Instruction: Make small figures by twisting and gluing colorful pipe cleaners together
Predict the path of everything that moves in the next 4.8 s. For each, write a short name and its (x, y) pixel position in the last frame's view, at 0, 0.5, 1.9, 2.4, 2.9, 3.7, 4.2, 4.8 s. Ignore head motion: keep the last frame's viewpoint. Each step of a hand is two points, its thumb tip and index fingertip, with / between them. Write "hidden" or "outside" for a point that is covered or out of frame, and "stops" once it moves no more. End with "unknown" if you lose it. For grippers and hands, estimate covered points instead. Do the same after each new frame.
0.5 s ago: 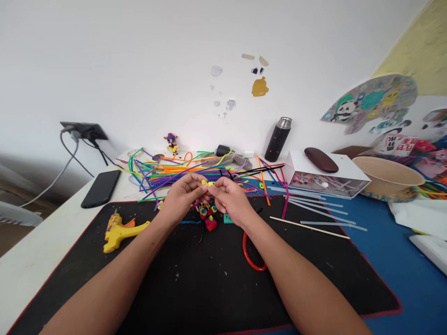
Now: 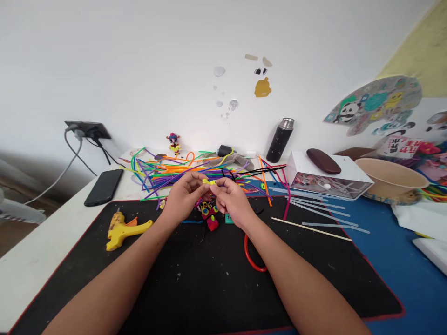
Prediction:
yellow coiled pipe cleaner: (209, 183) (209, 184) (212, 187) (209, 193) (210, 182) (210, 186) (209, 189) (211, 185)
left hand: (212, 185)/(206, 182) (212, 188)/(208, 183) (210, 183)/(210, 187) (211, 190)/(208, 194) (209, 181)/(208, 184) (213, 187)/(207, 188) (210, 190)/(207, 193) (212, 185)/(207, 188)
right hand: (211, 185)/(215, 188) (213, 182)/(215, 188) (214, 181)/(218, 187) (209, 189)/(215, 194) (213, 182)/(214, 187) (209, 188)/(211, 190) (210, 192)/(213, 199) (209, 187)/(212, 191)

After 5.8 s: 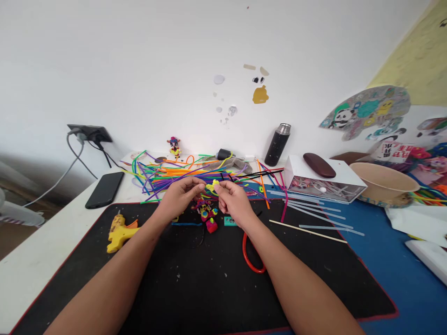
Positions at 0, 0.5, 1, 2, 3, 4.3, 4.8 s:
yellow coiled pipe cleaner: (212, 187) (210, 188) (210, 189) (204, 192) (204, 191) (205, 192) (201, 196)
red multicolored pipe cleaner figure: (209, 218) (209, 218) (210, 217) (199, 193) (200, 194) (211, 213) (212, 216)
left hand: (207, 186)/(206, 187) (207, 199)/(196, 207) (211, 200)/(201, 202) (198, 174)/(188, 178) (199, 174)/(188, 178) (202, 187)/(205, 184) (199, 200)/(206, 191)
right hand: (214, 184)/(216, 191) (211, 186)/(215, 193) (209, 187)/(213, 194) (205, 191)/(208, 198) (205, 191)/(209, 198) (206, 189)/(210, 196) (203, 194)/(206, 199)

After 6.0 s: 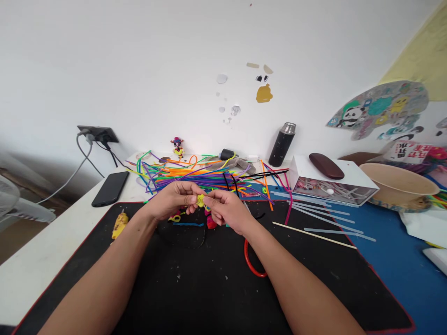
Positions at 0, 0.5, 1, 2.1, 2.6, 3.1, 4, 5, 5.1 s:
yellow coiled pipe cleaner: (200, 200) (200, 202) (209, 189) (208, 190) (210, 189) (211, 189) (211, 187) (210, 189) (213, 190)
left hand: (200, 200)/(203, 197) (199, 199)/(201, 198) (204, 191)/(209, 185) (215, 196)/(208, 194) (214, 193)/(209, 193) (213, 192)/(209, 191) (212, 189)/(206, 188) (218, 193)/(210, 191) (219, 194)/(212, 193)
right hand: (202, 198)/(205, 205) (201, 200)/(205, 207) (211, 187)/(212, 194) (211, 186)/(212, 193) (210, 187)/(216, 194) (212, 186)/(216, 193) (216, 183)/(216, 191) (212, 186)/(215, 194) (214, 184)/(220, 196)

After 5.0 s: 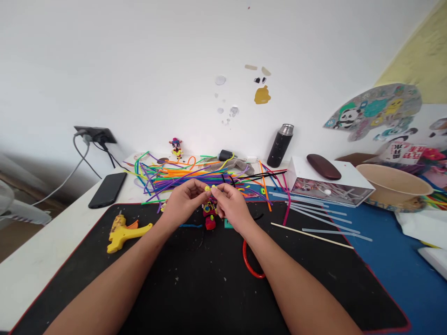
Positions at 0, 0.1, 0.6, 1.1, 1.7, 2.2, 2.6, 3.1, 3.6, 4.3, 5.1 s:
left hand: (216, 195)/(208, 192) (217, 195)/(210, 194) (214, 192)/(207, 190) (214, 192)/(208, 191) (211, 190)/(206, 190) stops
right hand: (211, 187)/(214, 195) (213, 186)/(218, 197) (219, 180)/(219, 196) (214, 185)/(214, 194) (221, 180)/(225, 187) (223, 177)/(228, 191) (232, 172)/(231, 187) (211, 187)/(214, 191) (212, 187)/(214, 194) (207, 190)/(213, 193) (213, 186)/(213, 192)

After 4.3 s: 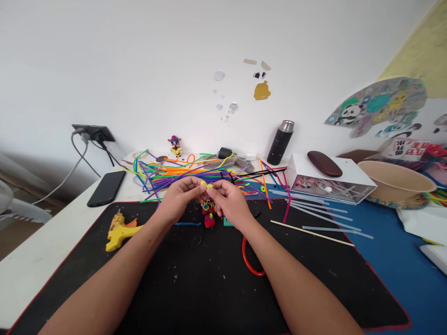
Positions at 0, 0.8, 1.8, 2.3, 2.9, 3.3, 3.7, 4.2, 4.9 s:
right hand: (206, 188)/(212, 191) (211, 183)/(212, 190) (210, 185)/(214, 191) (212, 183)/(217, 191) (215, 181)/(214, 188) (211, 185)/(213, 191) stops

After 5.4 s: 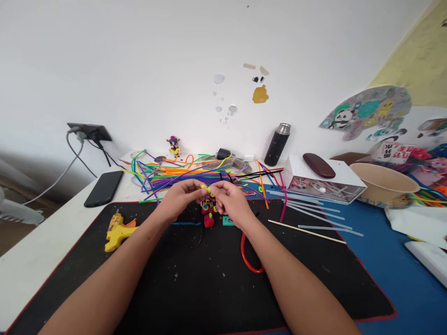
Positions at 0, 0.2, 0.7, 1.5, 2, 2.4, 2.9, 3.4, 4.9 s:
left hand: (211, 191)/(206, 192) (208, 186)/(203, 188) (204, 183)/(199, 184) (205, 183)/(200, 184) (204, 184)/(201, 186) (205, 190)/(203, 189) (201, 188)/(205, 188) (196, 193)/(198, 197) (197, 196)/(197, 200)
right hand: (209, 186)/(211, 190) (218, 179)/(218, 185) (228, 176)/(228, 180) (215, 193)/(216, 189) (217, 192)/(217, 195) (218, 185)/(220, 191) (217, 186)/(218, 191) (212, 191)/(213, 195) (209, 196)/(210, 200)

